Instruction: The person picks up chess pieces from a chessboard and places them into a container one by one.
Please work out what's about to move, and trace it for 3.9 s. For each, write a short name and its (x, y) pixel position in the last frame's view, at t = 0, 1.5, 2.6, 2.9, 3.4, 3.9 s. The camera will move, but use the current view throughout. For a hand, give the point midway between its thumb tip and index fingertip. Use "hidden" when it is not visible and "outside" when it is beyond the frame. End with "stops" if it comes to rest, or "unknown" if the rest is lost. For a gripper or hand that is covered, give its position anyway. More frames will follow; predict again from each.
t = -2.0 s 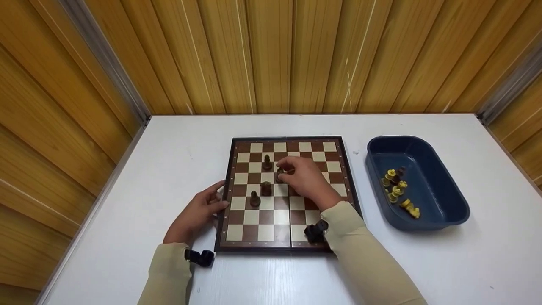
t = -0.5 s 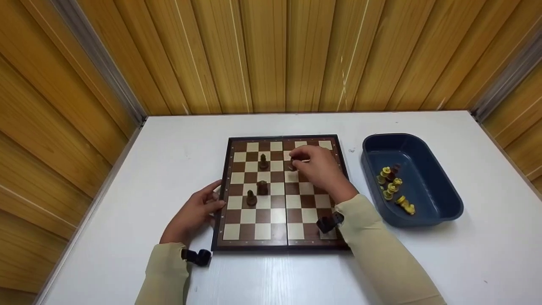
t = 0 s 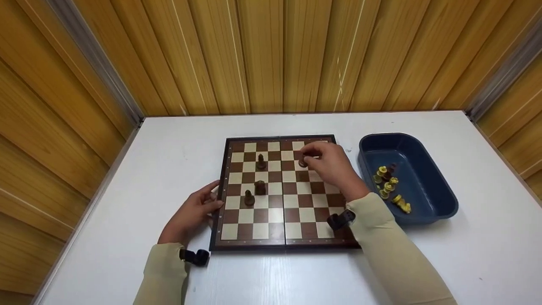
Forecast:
small dark brown chess pawn: (303, 161) (349, 151) (371, 153) (375, 152) (378, 153) (375, 159)
right hand: (307, 157) (355, 147) (378, 147) (381, 147) (382, 150) (380, 159)

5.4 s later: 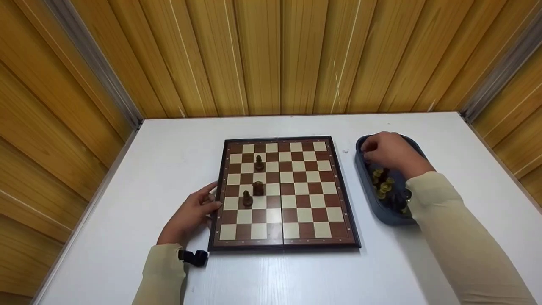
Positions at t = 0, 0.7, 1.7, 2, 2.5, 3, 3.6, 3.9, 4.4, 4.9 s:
right hand: (368, 156) (357, 154) (337, 161) (332, 163) (324, 166) (315, 169) (302, 172) (297, 174) (289, 178) (279, 182)

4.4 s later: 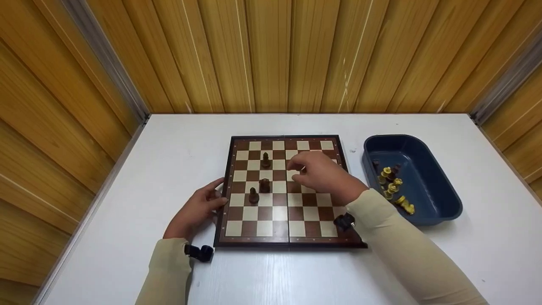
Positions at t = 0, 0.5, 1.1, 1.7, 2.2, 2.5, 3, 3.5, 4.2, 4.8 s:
dark brown chess knight: (264, 185) (264, 185) (264, 185) (264, 185) (264, 185) (265, 185) (266, 183) (274, 180) (289, 173) (304, 167)
right hand: (295, 176) (285, 180) (277, 183) (269, 184) (266, 185) (266, 184) (268, 181) (276, 178) (290, 171) (307, 165)

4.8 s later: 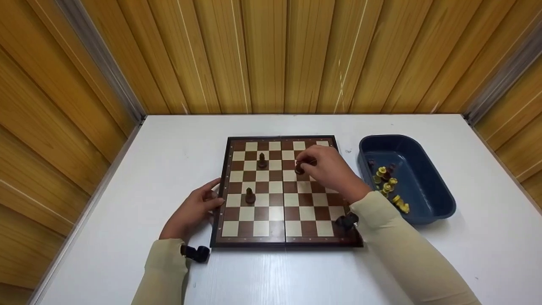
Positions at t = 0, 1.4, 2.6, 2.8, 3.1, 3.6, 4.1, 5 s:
dark brown chess knight: (301, 168) (330, 161) (359, 159) (365, 158) (374, 160) (387, 163) (395, 165) (402, 173)
right hand: (303, 166) (337, 158) (367, 156) (373, 156) (381, 157) (394, 159) (402, 162) (407, 170)

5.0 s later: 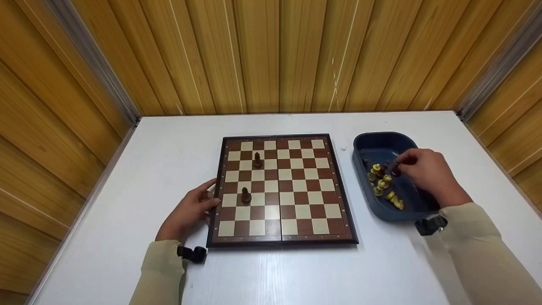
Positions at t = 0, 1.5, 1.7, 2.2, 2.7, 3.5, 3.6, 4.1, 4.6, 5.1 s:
dark brown chess knight: (396, 170) (397, 181) stops
right hand: (401, 167) (401, 173) (400, 171) (395, 166) (388, 163) (373, 162) (371, 162) (359, 165) (349, 167) (336, 171)

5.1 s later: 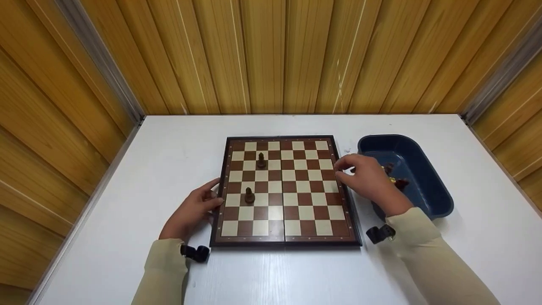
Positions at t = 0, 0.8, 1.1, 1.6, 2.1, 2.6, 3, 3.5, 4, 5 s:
right hand: (340, 173) (324, 179) (319, 181) (310, 184) (300, 187) (289, 192) (283, 193) (273, 196) (264, 195) (250, 193)

